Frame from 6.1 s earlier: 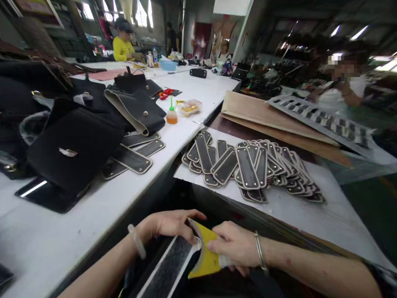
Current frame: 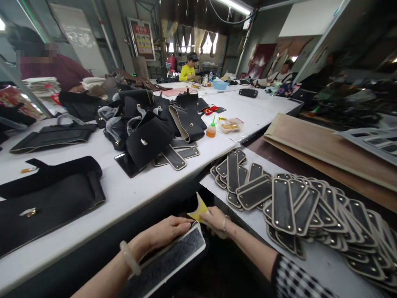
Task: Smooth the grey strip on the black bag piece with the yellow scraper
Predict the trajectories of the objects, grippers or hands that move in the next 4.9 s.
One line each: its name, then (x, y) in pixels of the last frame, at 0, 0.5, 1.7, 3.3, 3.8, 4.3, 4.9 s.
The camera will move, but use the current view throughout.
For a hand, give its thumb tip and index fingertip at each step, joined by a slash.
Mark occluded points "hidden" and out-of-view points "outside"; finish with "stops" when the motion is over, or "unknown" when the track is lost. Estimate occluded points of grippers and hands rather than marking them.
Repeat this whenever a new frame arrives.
yellow scraper: (203, 214) (210, 223) (206, 218) (198, 212) (199, 214) (180, 224) (107, 272)
black bag with grey strip: (166, 263) (171, 258) (174, 255) (159, 273) (173, 266) (153, 277) (134, 288)
left hand: (194, 226)/(200, 229) (193, 224)/(195, 216) (192, 223)/(198, 219) (90, 289)/(120, 268) unknown
right hand: (198, 211)/(202, 218) (205, 216)/(213, 220) (191, 211)/(202, 211) (191, 218)/(191, 223) (191, 219)/(190, 223) (176, 231)/(177, 220) (86, 287)/(110, 259)

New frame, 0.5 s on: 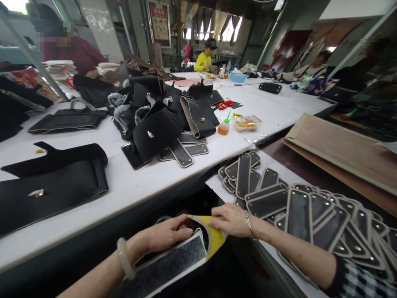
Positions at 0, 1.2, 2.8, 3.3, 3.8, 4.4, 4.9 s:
yellow scraper: (214, 232) (210, 226) (202, 219) (202, 220) (181, 229) (101, 268) (100, 270)
black bag with grey strip: (167, 267) (171, 265) (154, 279) (169, 269) (147, 284) (125, 293) outside
left hand: (194, 233)/(197, 221) (194, 232)/(201, 226) (82, 285)/(115, 263) unknown
right hand: (209, 224)/(217, 228) (194, 215)/(205, 217) (193, 225)/(193, 228) (193, 225)/(192, 226) (175, 239)/(178, 223) (79, 281)/(106, 254) (76, 295)/(97, 262)

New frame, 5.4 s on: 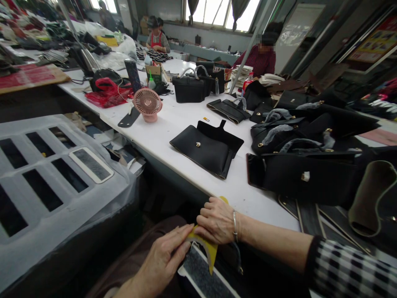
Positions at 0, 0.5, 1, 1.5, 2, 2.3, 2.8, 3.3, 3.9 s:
yellow scraper: (207, 238) (211, 251) (224, 248) (205, 229) (203, 231) (211, 233) (207, 229) (198, 232) (205, 232)
black bag with grey strip: (206, 277) (213, 287) (217, 289) (214, 282) (214, 291) (219, 296) (216, 287) (214, 295) (215, 293)
left hand: (190, 247)/(197, 228) (190, 251)/(200, 237) (192, 245)/(200, 237) (195, 247)/(204, 238) (197, 243)/(207, 243) (199, 245)/(206, 238) (194, 244)/(207, 239) (195, 244)/(204, 249) (190, 246)/(201, 235)
right hand: (194, 231)/(204, 226) (199, 238)/(208, 239) (221, 233)/(230, 251) (195, 238)/(196, 236) (193, 238)/(194, 238) (202, 247)/(199, 240) (201, 244)/(198, 240) (197, 244)/(197, 240) (201, 244)/(194, 238)

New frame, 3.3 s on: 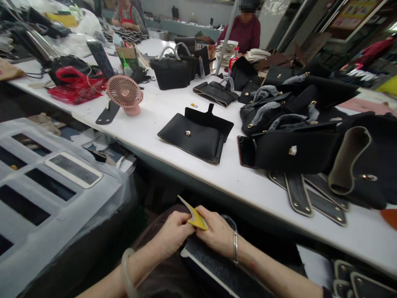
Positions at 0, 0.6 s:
left hand: (195, 231)/(204, 233) (190, 233)/(200, 221)

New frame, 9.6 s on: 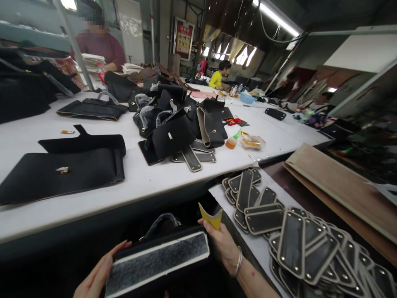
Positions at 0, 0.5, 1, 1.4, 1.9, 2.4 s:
yellow scraper: (213, 220) (220, 237) (212, 231) (171, 174) stops
right hand: (205, 222)/(200, 223) (207, 228)/(200, 226) (201, 228)/(195, 228) (170, 184)/(172, 171) (188, 239)/(183, 217) (174, 274)/(172, 228)

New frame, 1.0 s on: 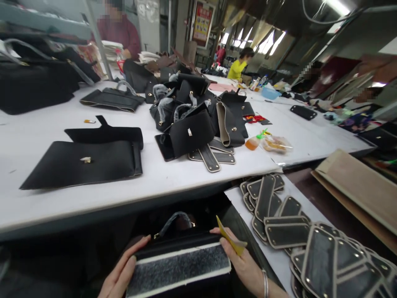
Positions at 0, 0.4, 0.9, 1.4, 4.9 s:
yellow scraper: (233, 242) (188, 172) stops
black bag with grey strip: (180, 268) (186, 272) (184, 272) (179, 268) (182, 245)
left hand: (134, 249)/(146, 239) (113, 257)/(139, 240) (140, 270)/(143, 237) (166, 287)/(150, 238) (127, 286)/outside
right hand: (223, 238)/(214, 234) (188, 184)/(190, 170) (209, 250)/(203, 224) (192, 282)/(193, 236) (226, 253)/(230, 264)

